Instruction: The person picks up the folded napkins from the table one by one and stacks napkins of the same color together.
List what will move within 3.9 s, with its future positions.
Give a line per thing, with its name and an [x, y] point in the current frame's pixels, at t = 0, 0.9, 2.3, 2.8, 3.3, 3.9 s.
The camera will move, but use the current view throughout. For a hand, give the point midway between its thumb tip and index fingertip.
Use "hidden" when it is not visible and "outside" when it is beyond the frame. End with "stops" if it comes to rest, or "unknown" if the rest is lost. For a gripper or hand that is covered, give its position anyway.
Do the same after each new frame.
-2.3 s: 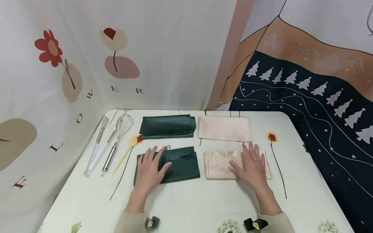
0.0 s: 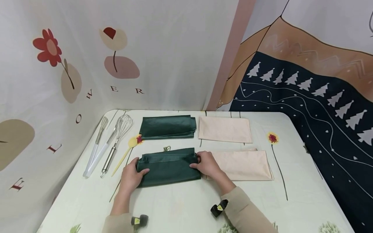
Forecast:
dark green folded napkin: [168, 167] [169, 165] [168, 152] [170, 144] [170, 136] [169, 130]
left hand: [138, 164] [137, 160] [135, 150] [138, 141] [138, 133] [138, 125]
right hand: [188, 165] [187, 156] [189, 148] [191, 140] [190, 133] [189, 126]

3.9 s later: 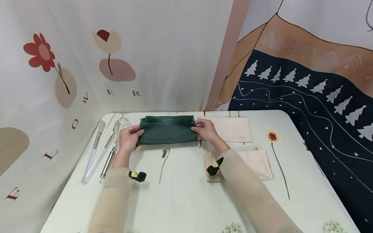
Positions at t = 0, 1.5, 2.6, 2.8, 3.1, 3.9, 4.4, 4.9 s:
left hand: [136, 128] [139, 124] [159, 141] [161, 144] [167, 148] [186, 154] [196, 155] [201, 158]
right hand: [187, 127] [188, 122] [204, 135] [209, 137] [215, 141] [236, 148] [252, 150] [261, 153]

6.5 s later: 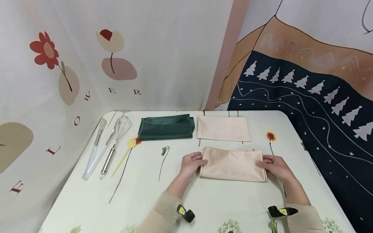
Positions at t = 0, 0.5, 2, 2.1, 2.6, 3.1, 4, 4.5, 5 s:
pale pink folded napkin: [233, 164] [235, 166] [232, 165] [232, 166] [232, 166] [231, 159] [227, 136] [226, 128] [225, 122]
left hand: [200, 157] [206, 161] [199, 163] [199, 163] [199, 164] [198, 156] [195, 134] [195, 126] [197, 120]
right hand: [253, 161] [251, 161] [251, 164] [251, 165] [253, 171] [252, 162] [247, 139] [245, 129] [244, 124]

